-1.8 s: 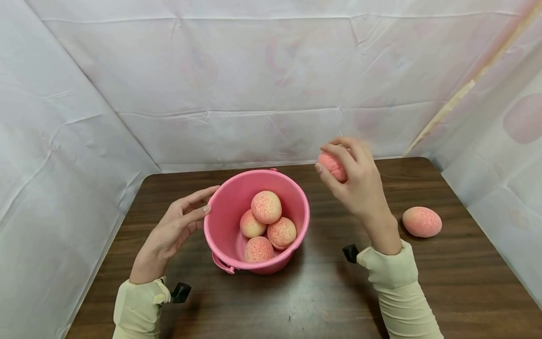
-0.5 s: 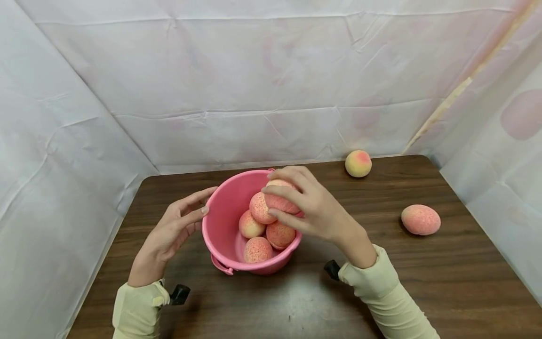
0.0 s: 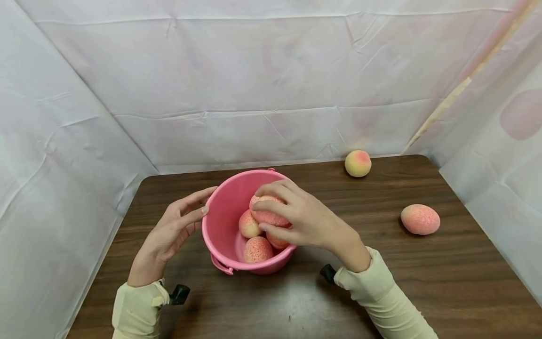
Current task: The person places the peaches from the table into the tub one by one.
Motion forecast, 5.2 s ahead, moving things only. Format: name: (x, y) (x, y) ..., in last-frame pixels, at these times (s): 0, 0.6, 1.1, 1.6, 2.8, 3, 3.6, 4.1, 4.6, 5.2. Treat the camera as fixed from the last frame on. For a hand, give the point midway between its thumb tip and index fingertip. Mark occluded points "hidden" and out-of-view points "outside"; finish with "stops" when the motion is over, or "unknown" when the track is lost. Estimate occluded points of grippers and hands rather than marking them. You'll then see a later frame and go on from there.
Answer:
pink speckled peach: (271, 211) (270, 223) (270, 232) (271, 239) (269, 246) (268, 246) (271, 242) stops
right hand: (255, 219) (254, 232) (256, 240) (258, 248) (259, 260) (259, 260) (246, 240) (260, 216) (286, 200) (333, 199)

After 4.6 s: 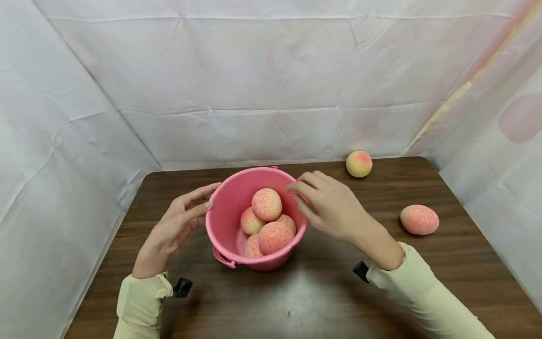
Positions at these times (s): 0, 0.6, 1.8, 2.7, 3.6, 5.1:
pink speckled peach: (419, 219) (419, 219) hidden (419, 217) (415, 219) (369, 196)
right hand: (289, 197) (335, 197) (402, 201) (407, 208) (407, 207) (360, 186)

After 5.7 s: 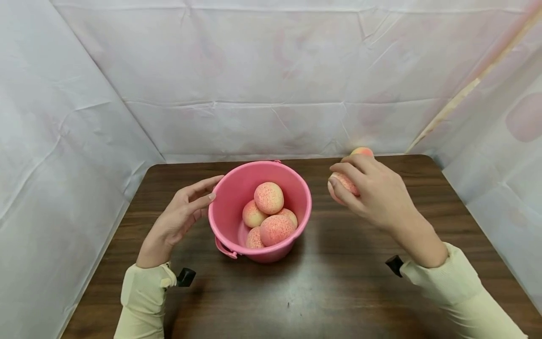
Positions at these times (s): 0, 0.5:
pink speckled peach: (344, 187) (313, 188)
right hand: (334, 177) (301, 179)

